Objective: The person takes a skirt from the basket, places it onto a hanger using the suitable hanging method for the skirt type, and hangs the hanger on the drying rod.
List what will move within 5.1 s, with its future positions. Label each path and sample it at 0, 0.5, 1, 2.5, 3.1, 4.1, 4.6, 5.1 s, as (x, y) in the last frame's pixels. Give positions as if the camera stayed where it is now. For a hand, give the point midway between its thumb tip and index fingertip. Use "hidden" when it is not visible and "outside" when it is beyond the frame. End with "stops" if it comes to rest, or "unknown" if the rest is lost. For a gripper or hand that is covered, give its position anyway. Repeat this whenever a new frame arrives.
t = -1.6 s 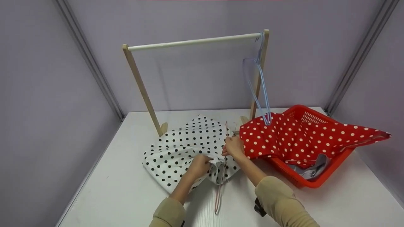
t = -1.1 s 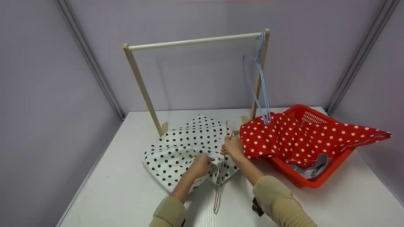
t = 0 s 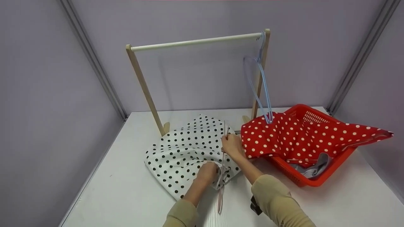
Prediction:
white skirt with black polka dots: (191, 154) (191, 155) (191, 156) (202, 163) (204, 160) (199, 160) stops
pink hanger: (223, 161) (223, 161) (219, 160) (201, 155) (197, 152) (198, 151) (195, 149) (194, 148)
left hand: (214, 172) (217, 178) (219, 171) (199, 163) (197, 161) (196, 162) (193, 161) (191, 160)
right hand: (223, 140) (223, 140) (218, 143) (230, 195) (240, 188) (235, 182) (238, 171) (234, 169)

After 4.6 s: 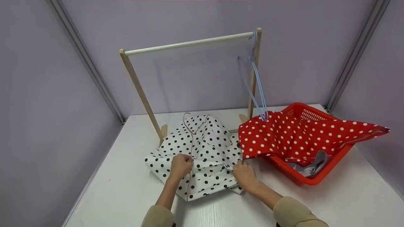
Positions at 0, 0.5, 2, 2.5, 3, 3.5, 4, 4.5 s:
white skirt with black polka dots: (198, 159) (197, 159) (200, 159) (199, 159) (199, 162) (198, 163) (200, 163) (198, 167)
pink hanger: (193, 151) (192, 151) (200, 153) (209, 156) (212, 160) (213, 161) stops
left hand: (191, 164) (189, 162) (199, 159) (208, 163) (178, 163) (167, 180) (177, 171) (169, 165)
right hand: (237, 172) (232, 170) (213, 180) (215, 139) stops

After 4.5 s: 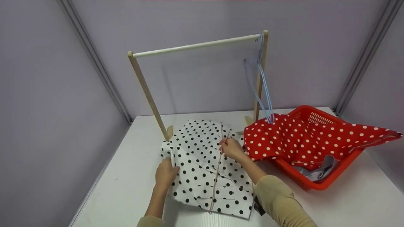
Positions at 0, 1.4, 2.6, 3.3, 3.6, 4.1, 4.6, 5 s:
white skirt with black polka dots: (203, 169) (202, 168) (203, 168) (197, 156) (193, 140) (189, 121) (202, 114) (188, 112)
pink hanger: (219, 165) (211, 164) (205, 157) (194, 132) (180, 110) (177, 86) (185, 83) (171, 81)
left hand: (174, 166) (200, 175) (204, 178) (193, 156) (183, 138) (180, 115) (189, 110) (175, 104)
right hand: (220, 144) (212, 144) (227, 145) (265, 151) (268, 152) (271, 153) (273, 155) (273, 156)

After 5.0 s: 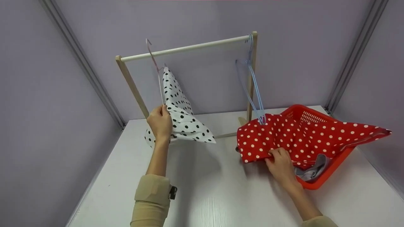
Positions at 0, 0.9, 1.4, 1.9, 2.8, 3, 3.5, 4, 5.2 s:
white skirt with black polka dots: (179, 115) (165, 120) (159, 126) (157, 127) (158, 130) (158, 131) (150, 134) stops
pink hanger: (160, 85) (142, 89) (137, 96) (134, 98) (134, 101) (134, 101) (130, 104) stops
left hand: (166, 108) (146, 113) (140, 115) (135, 122) (136, 125) (135, 121) (182, 131) (236, 156) (238, 128)
right hand: (267, 156) (268, 157) (268, 157) (268, 157) (269, 158) (268, 158) (270, 160) (286, 175) (300, 182)

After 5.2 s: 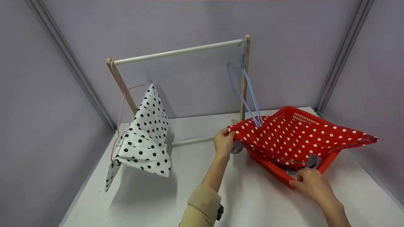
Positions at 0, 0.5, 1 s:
red skirt with white polka dots: (292, 139) (274, 140) hidden
left hand: (232, 130) (204, 120) unknown

